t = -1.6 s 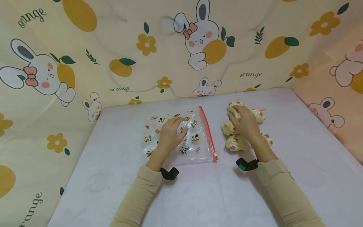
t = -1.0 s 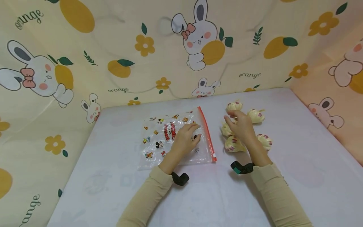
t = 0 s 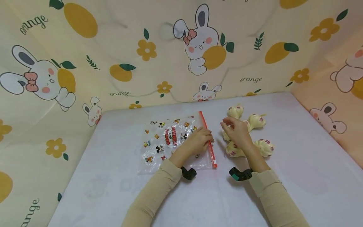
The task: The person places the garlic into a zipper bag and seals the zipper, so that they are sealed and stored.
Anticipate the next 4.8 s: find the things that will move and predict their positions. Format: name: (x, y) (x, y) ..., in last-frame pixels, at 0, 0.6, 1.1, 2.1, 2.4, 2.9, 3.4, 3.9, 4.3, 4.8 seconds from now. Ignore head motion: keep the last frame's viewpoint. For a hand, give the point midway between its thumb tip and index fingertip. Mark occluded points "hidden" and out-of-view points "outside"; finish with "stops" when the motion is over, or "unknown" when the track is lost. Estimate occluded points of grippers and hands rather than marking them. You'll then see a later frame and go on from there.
left hand: (215, 141) (212, 141) (212, 142) (207, 137) (207, 135) (207, 136) (210, 140) (208, 135) (203, 132) (200, 136)
right hand: (225, 121) (224, 122) (221, 122) (214, 128) (212, 132) stops

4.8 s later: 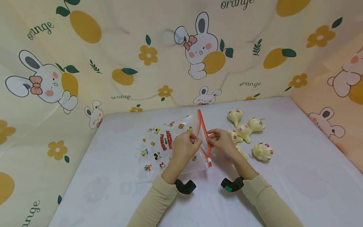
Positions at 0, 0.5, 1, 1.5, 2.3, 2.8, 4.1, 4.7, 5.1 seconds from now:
white garlic bulb with purple marks: (239, 153) (239, 153) (239, 153) (239, 153) (239, 153) (239, 153) (230, 155) (230, 156) (227, 150)
left hand: (200, 139) (195, 134) (189, 130) (192, 130) stops
right hand: (211, 136) (212, 136) (214, 136) (213, 134) (219, 135) (227, 139) (233, 154) (231, 155) (229, 149)

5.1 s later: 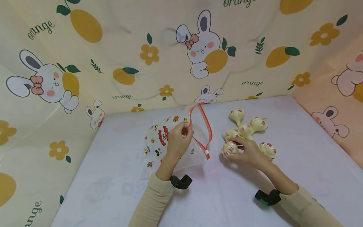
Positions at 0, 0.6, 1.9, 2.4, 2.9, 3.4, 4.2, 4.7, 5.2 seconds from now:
white garlic bulb with purple marks: (230, 150) (226, 136) (209, 127) (206, 128) (157, 142) stops
right hand: (231, 149) (227, 135) (211, 125) (208, 127) (216, 123) (229, 123) (235, 129) (233, 134) (232, 135)

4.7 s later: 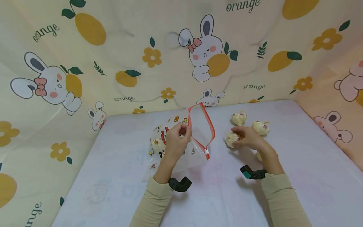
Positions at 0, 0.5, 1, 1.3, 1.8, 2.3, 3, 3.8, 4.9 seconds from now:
white garlic bulb with purple marks: (232, 140) (230, 140) (229, 139) (228, 138) (228, 134) (225, 131) (225, 126) (222, 126) (213, 133)
right hand: (235, 137) (233, 138) (233, 139) (232, 137) (231, 133) (228, 130) (230, 125) (226, 125) (216, 131)

